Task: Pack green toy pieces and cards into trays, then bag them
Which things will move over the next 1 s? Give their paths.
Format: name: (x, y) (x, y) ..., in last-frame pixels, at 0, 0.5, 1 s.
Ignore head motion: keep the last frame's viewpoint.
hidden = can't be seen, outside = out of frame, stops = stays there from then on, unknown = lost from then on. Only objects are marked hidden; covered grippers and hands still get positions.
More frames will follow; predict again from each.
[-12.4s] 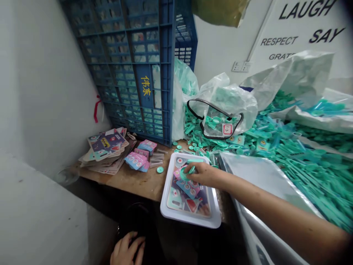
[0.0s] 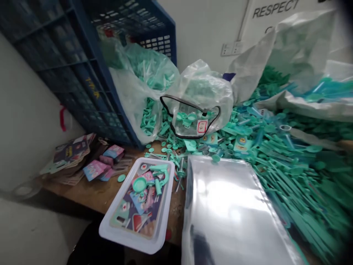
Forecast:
bunch of long green toy tools: hidden (217, 184) (123, 231)

